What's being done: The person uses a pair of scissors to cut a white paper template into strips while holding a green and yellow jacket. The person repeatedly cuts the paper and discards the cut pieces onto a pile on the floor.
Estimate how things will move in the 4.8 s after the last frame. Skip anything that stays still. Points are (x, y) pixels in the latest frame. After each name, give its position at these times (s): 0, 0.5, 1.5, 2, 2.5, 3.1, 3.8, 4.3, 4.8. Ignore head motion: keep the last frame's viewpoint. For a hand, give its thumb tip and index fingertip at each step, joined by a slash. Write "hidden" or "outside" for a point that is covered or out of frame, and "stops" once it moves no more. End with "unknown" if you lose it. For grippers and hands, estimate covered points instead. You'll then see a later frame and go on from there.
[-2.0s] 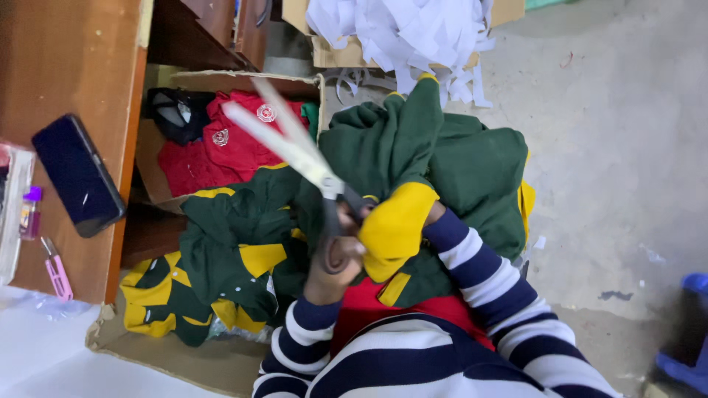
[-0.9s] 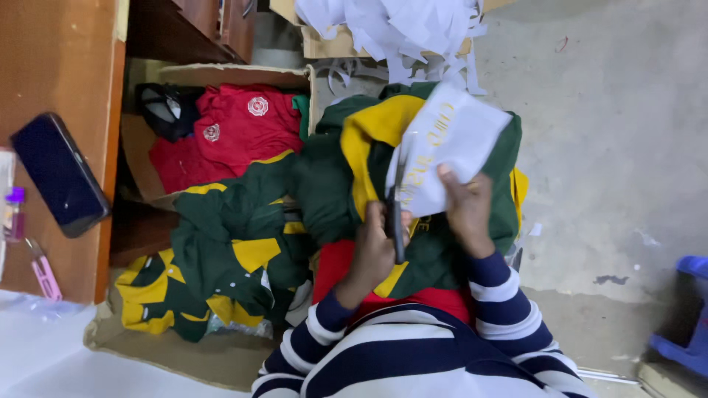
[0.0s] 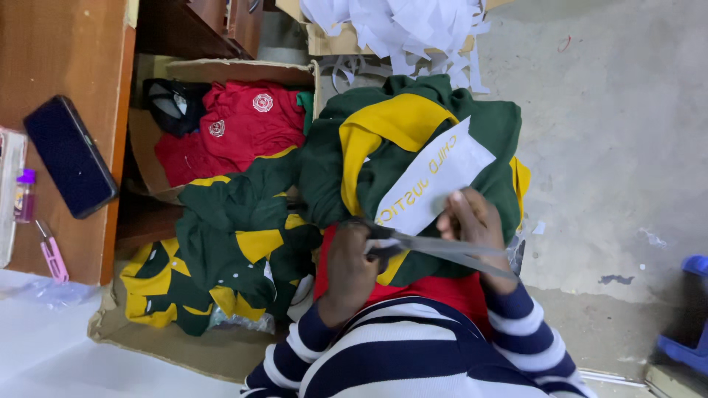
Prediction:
black-handled scissors: (407, 242) (406, 265) (438, 278) (379, 250) (348, 293) (373, 275) (390, 262) (404, 227) (422, 184)
white backing paper: (435, 182) (425, 200) (437, 174) (443, 178) (440, 171) (437, 176) (435, 185) (435, 179) (443, 175)
left hand: (375, 249)/(372, 237) (380, 267)/(379, 252) (405, 259)/(410, 257) (387, 307)/(377, 282) (331, 343)/(324, 333) (357, 330)/(352, 318) (383, 310)/(372, 303) (411, 276)/(411, 280) (424, 231)/(425, 237)
right hand: (454, 196)/(444, 214) (441, 155)/(435, 165) (448, 150)/(443, 164) (418, 231)/(420, 242) (418, 227)/(401, 219) (409, 238)/(401, 246) (406, 251)/(398, 255) (407, 258)/(405, 267) (423, 261)/(424, 272)

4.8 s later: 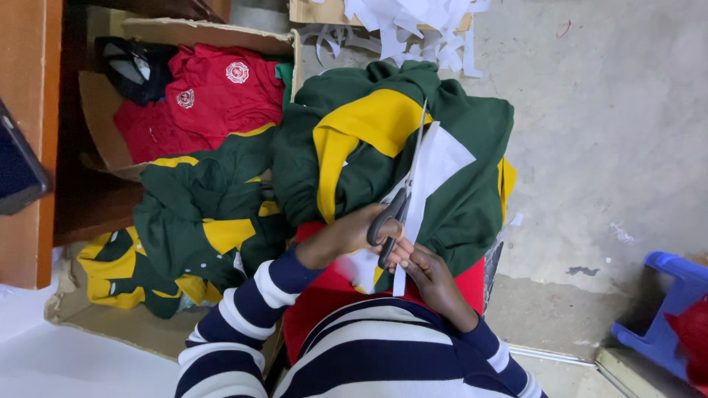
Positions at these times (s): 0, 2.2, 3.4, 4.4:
black-handled scissors: (406, 186) (274, 188) (353, 247) (367, 222)
green and yellow jacket: (371, 155) (311, 138) (316, 159) (322, 167)
white backing paper: (429, 177) (389, 152) (402, 133) (409, 156)
left hand: (404, 237)/(405, 241) (307, 226)/(305, 211) (340, 288)/(332, 273) (346, 276)/(336, 253)
right hand: (402, 266)/(401, 277) (463, 81)/(456, 77) (413, 171)/(398, 163) (400, 209)/(390, 199)

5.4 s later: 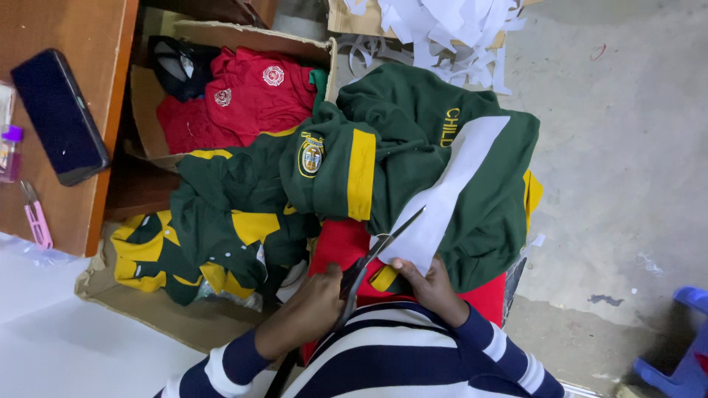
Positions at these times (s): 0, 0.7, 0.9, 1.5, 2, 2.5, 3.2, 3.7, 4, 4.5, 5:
black-handled scissors: (374, 252) (385, 232) (392, 233) (400, 239) (387, 238) (399, 245) (384, 211) (359, 129) (180, 209) (290, 172) (377, 167)
green and yellow jacket: (354, 177) (345, 169) (347, 171) (345, 175) (340, 172) (335, 174) (328, 169) (304, 161) (247, 212) (236, 209) (236, 209)
white backing paper: (445, 190) (447, 200) (449, 202) (451, 223) (428, 243) (424, 254) (391, 265) (404, 266) (438, 225) (469, 37) hidden
green and yellow jacket: (459, 155) (459, 155) (459, 155) (459, 155) (459, 155) (459, 155) (459, 155) (459, 155) (459, 155) (459, 155) (455, 126)
left hand: (348, 301)/(345, 297) (355, 272)/(349, 252) (358, 277)/(354, 261) (383, 274)/(372, 249) (355, 256)/(353, 232) (361, 285)/(361, 270) (367, 257)/(352, 250) (347, 165)/(334, 148) (187, 252)/(163, 242) (299, 209)/(274, 202) (380, 216)/(368, 197)
right hand: (398, 269)/(403, 279) (435, 268)/(436, 232) (421, 241)/(438, 254) (410, 271)/(408, 268) (458, 244)/(452, 233) (431, 261)/(438, 268) (403, 250)/(400, 241) (418, 242)/(422, 248) (486, 204)/(483, 222) (515, 22)/(528, 36) (508, 146)/(511, 152)

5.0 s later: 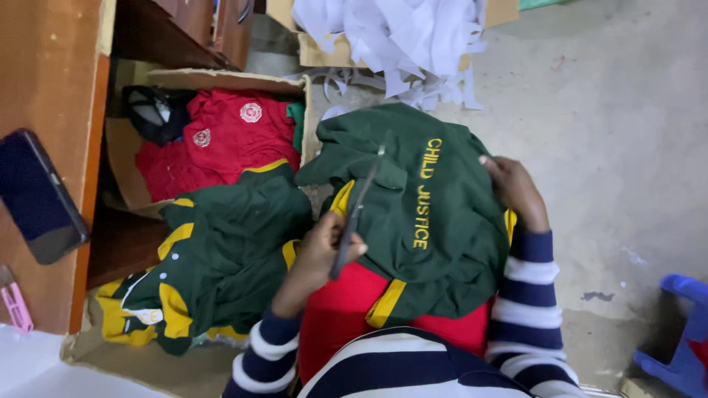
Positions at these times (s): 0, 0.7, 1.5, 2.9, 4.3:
black-handled scissors: (358, 207) (371, 237) (401, 222) (376, 201) (446, 269)
green and yellow jacket: (418, 205) (408, 242) (416, 252) (424, 200) (428, 254)
white backing paper: hidden hidden hidden (472, 173) (455, 214)
left hand: (366, 255)/(353, 236) (388, 309)/(397, 271) (424, 292)/(422, 258) (395, 242)/(381, 219) (401, 282)/(405, 266)
right hand: (481, 173)/(484, 176) (397, 246)/(384, 237) (388, 263)/(385, 236) (505, 170)/(491, 176) (492, 215)/(493, 203)

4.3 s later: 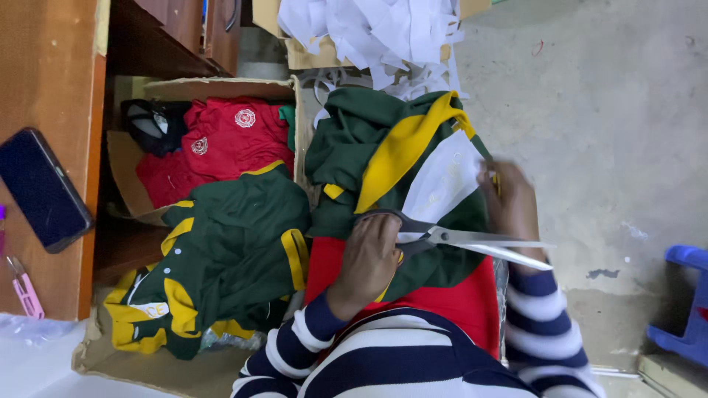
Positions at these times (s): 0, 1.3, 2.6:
black-handled scissors: (438, 235) (463, 279) (381, 279)
white backing paper: (442, 182) (453, 181) (450, 200)
left hand: (396, 253)/(398, 235) (431, 265)/(431, 258) (359, 324)/(350, 312)
right hand: (478, 182)/(479, 170) (419, 228)/(414, 233) (419, 255)/(409, 248)

